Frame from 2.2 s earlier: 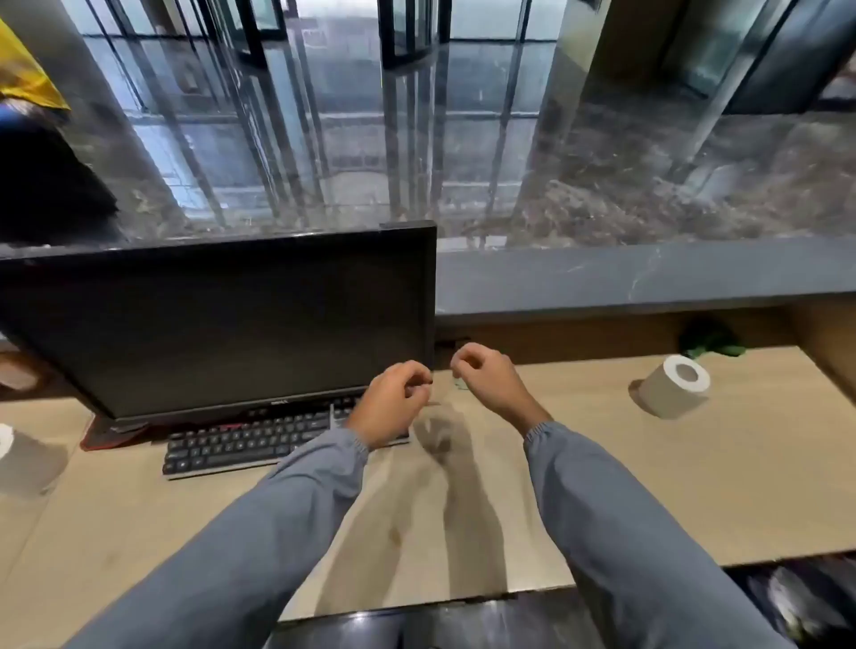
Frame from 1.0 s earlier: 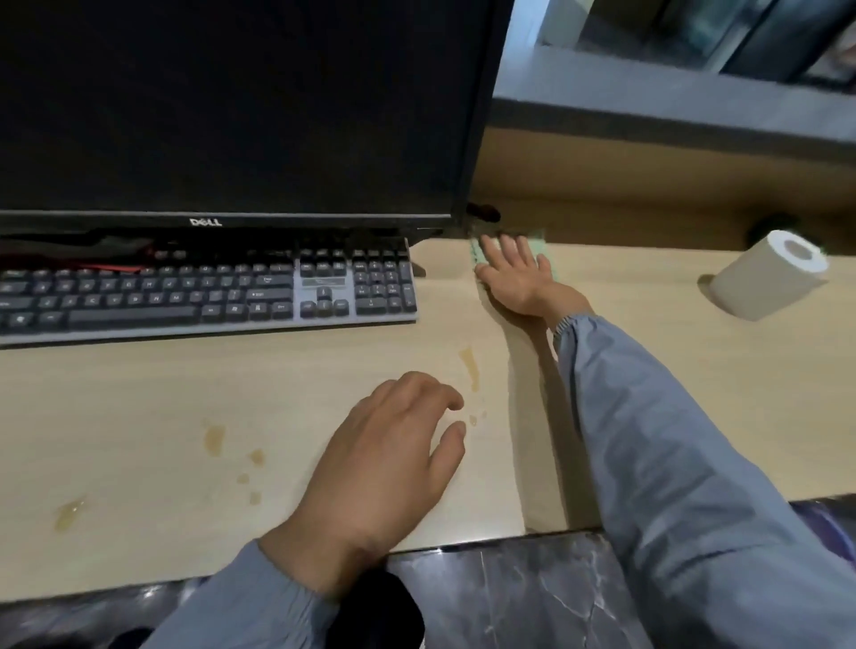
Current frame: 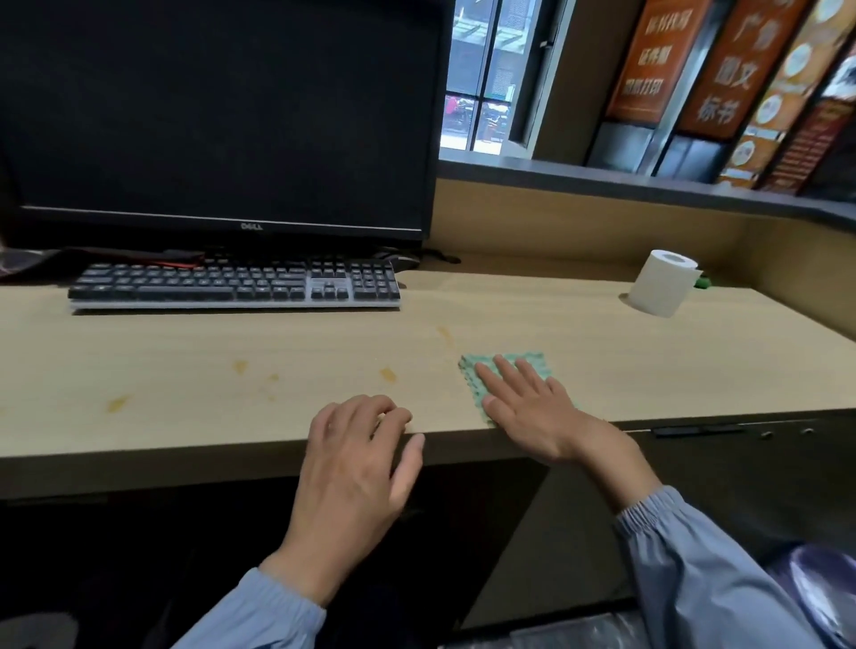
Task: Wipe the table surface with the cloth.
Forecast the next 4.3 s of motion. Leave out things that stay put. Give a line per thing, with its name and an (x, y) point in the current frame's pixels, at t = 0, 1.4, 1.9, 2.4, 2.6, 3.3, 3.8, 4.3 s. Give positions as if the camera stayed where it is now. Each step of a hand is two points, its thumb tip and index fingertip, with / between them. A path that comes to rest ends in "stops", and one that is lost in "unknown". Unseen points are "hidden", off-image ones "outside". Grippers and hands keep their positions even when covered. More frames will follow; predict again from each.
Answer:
green patterned cleaning cloth: (508, 383) (470, 377) (466, 387) (465, 389) (460, 369) (441, 309) (441, 304) (430, 280)
left hand: (411, 438)/(400, 425) (394, 440)/(382, 404) (393, 437)/(380, 400) (392, 437)/(380, 400) (392, 437)/(380, 401) (387, 429)/(380, 407) (354, 371)/(343, 395) (345, 422)/(349, 403)
right hand: (490, 395)/(479, 360) (447, 388)/(442, 351) (443, 404)/(436, 365) (440, 408)/(434, 366) (436, 381)/(434, 346) (419, 321)/(417, 302) (419, 316)/(418, 297) (411, 289)/(411, 276)

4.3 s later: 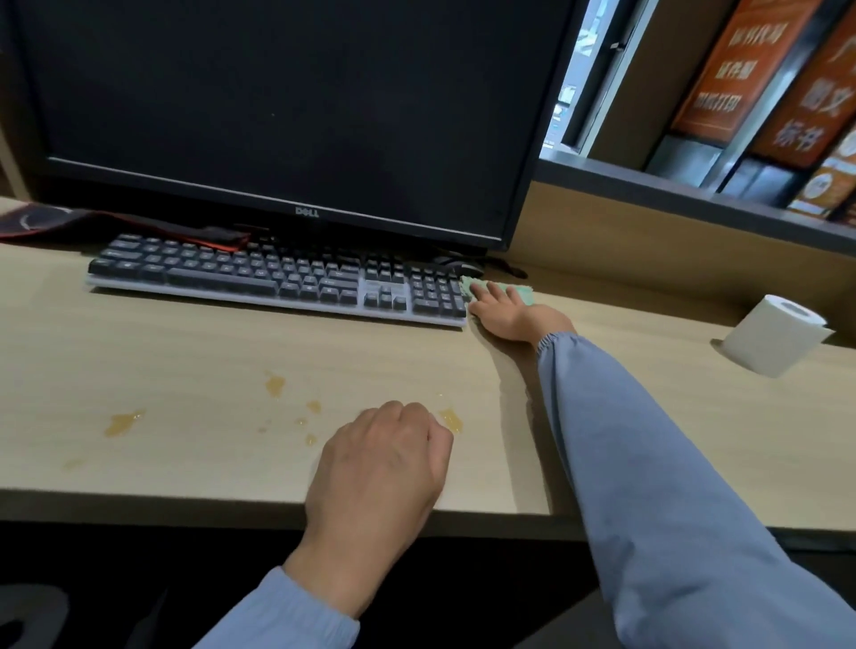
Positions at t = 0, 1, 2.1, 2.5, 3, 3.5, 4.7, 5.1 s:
green patterned cleaning cloth: (498, 297) (534, 292) (513, 356) (499, 309) (499, 333) (490, 302) (548, 458) (555, 483)
left hand: (393, 474)/(407, 460) (405, 467)/(408, 468) (420, 433)/(411, 463) (418, 434)/(407, 464) (418, 431)/(412, 460) (407, 421)/(409, 458) (391, 538)/(399, 476) (378, 528)/(399, 474)
right hand: (474, 305)/(474, 288) (509, 292)/(519, 283) (494, 372)/(487, 338) (473, 322)/(468, 297) (482, 341)/(468, 319) (471, 313)/(464, 292) (520, 470)/(508, 414) (511, 496)/(511, 431)

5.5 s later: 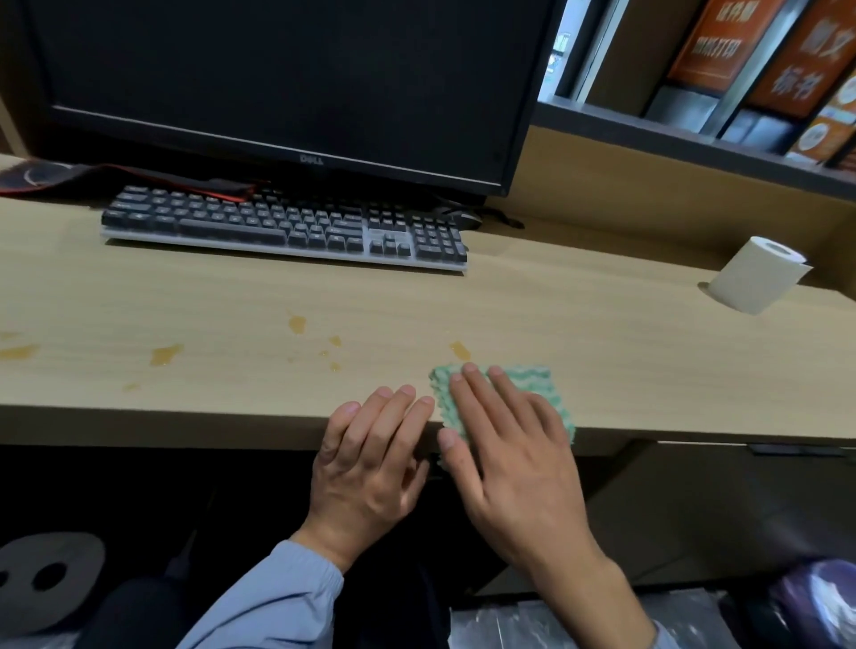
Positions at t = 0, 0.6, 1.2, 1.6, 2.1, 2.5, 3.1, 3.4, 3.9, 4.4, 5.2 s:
green patterned cleaning cloth: (503, 405) (504, 407) (495, 371) (494, 397) (485, 345) (499, 315) (491, 303) (455, 314) (438, 336) (436, 353) (421, 314)
left hand: (414, 440)/(418, 391) (403, 443)/(421, 392) (408, 443)/(420, 392) (413, 444)/(418, 393) (406, 439)/(423, 391) (409, 441)/(426, 393) (408, 443)/(422, 390) (403, 447)/(424, 392) (361, 449)/(378, 392) (323, 440)/(335, 392) (324, 439)/(336, 390)
right hand: (454, 428)/(460, 381) (473, 406)/(465, 363) (460, 357)/(458, 315) (461, 393)/(450, 343) (452, 337)/(450, 302) (466, 303)/(469, 278) (456, 293)/(462, 271) (426, 307)/(423, 276) (407, 328)/(400, 293) (400, 348)/(396, 308) (382, 303)/(387, 273)

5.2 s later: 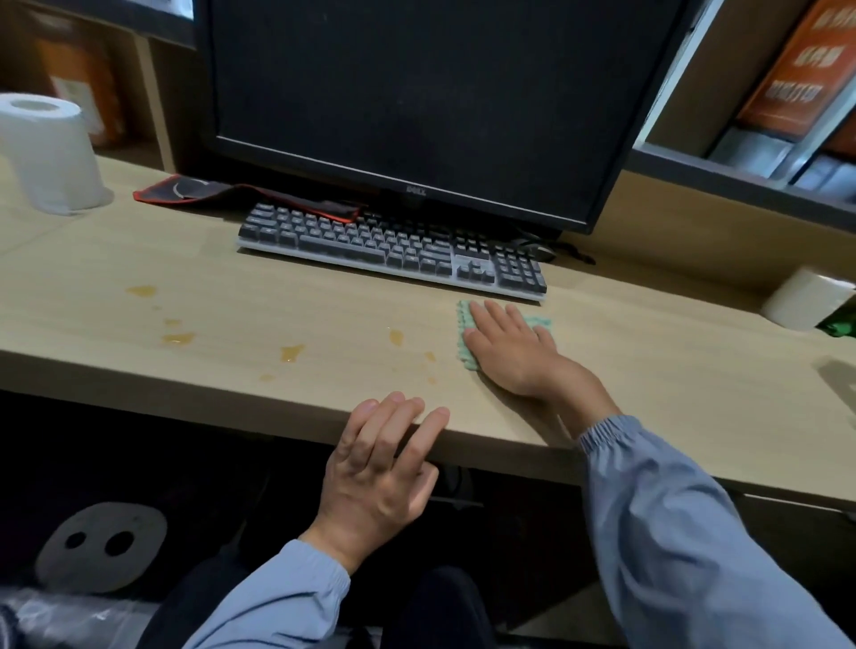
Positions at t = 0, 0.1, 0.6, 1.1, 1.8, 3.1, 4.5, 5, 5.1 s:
green patterned cleaning cloth: (504, 340) (499, 330) (512, 409) (504, 380) (516, 405) (512, 411) (481, 422) (486, 413) (483, 401)
left hand: (416, 446)/(434, 402) (415, 448)/(435, 404) (419, 448)/(435, 404) (413, 446)/(431, 408) (428, 420)/(432, 420) (399, 428)/(406, 416) (385, 458)/(422, 404) (380, 454)/(412, 403) (379, 453)/(406, 401)
right hand: (471, 326)/(473, 298) (467, 318)/(472, 294) (476, 400)/(473, 351) (465, 371)/(465, 331) (477, 395)/(473, 351) (471, 393)/(472, 347) (441, 432)/(454, 367) (455, 417)/(438, 367) (451, 398)/(436, 352)

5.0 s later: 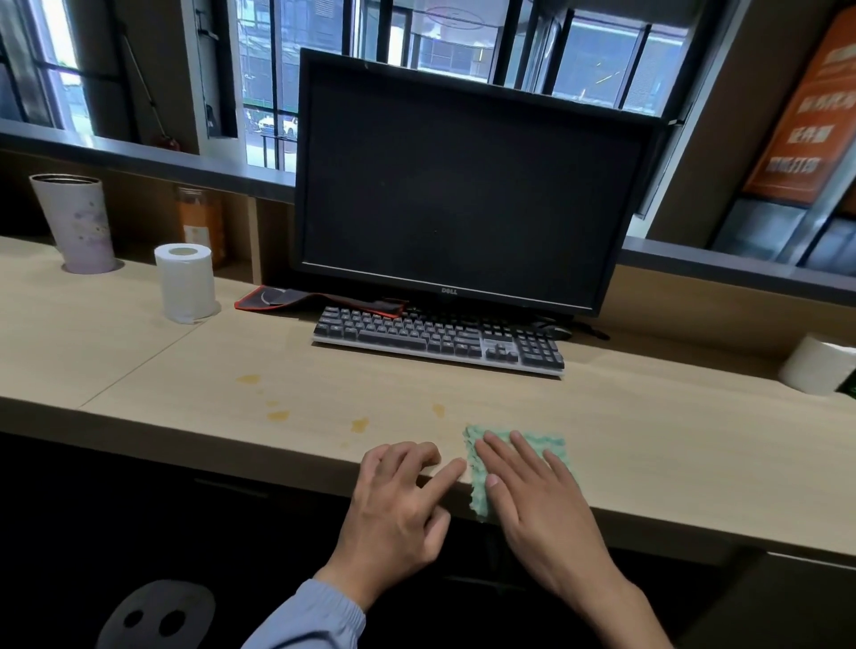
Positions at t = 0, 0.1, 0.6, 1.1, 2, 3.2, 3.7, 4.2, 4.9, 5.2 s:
green patterned cleaning cloth: (518, 471) (515, 462) (506, 429) (502, 399) (509, 399) (516, 399) (504, 407) (504, 418) (484, 439) (473, 421)
left hand: (432, 509)/(456, 464) (431, 508)/(452, 463) (442, 446)/(443, 434) (440, 405)/(436, 404) (436, 417)/(428, 417) (425, 421)/(419, 425) (427, 416)/(421, 422) (422, 417)/(421, 421) (428, 452)/(424, 449) (423, 453)/(425, 447)
right hand: (493, 474)/(476, 434) (488, 459)/(474, 421) (477, 427)/(470, 396) (473, 394)/(473, 371) (480, 395)/(478, 372) (488, 397)/(486, 373) (475, 405)/(472, 378) (471, 416)/(468, 388) (447, 440)/(443, 407) (442, 423)/(437, 390)

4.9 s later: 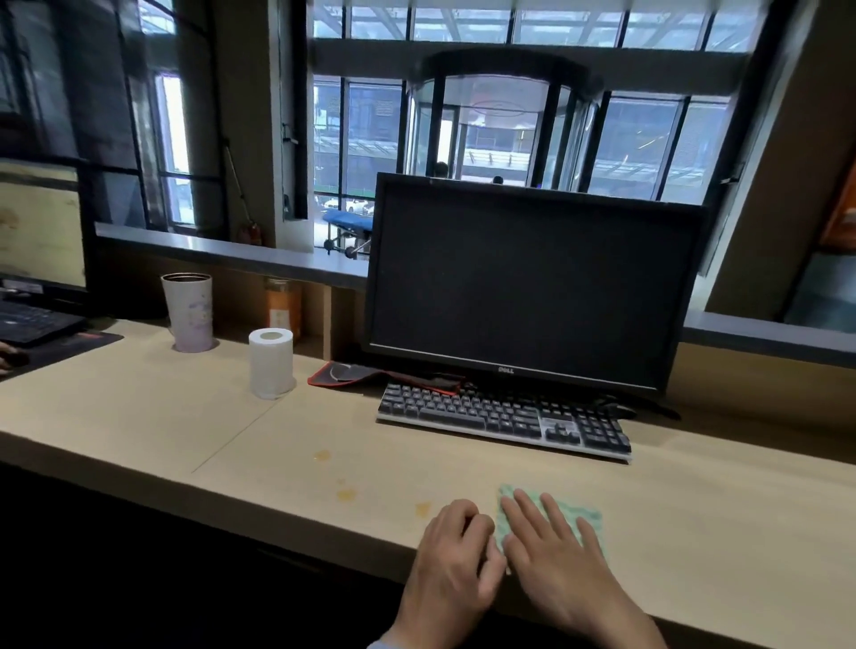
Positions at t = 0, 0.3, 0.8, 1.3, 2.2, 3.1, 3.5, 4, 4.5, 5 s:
green patterned cleaning cloth: (550, 531) (537, 510) (535, 515) (536, 476) (569, 480) (496, 466) (494, 512) (495, 524) (495, 532) (492, 539)
left hand: (493, 543)/(489, 539) (488, 543)/(489, 537) (488, 543)/(487, 541) (484, 538)/(484, 537) (481, 539)/(482, 539) (389, 553)/(386, 531) (385, 562)/(385, 534) stops
right hand: (511, 531)/(505, 493) (505, 511)/(498, 474) (501, 517)/(494, 479) (507, 473)/(504, 446) (541, 476)/(539, 451) (468, 464)/(465, 439) (460, 510)/(455, 475) (458, 522)/(457, 483) (456, 529)/(456, 488) (453, 537)/(458, 493)

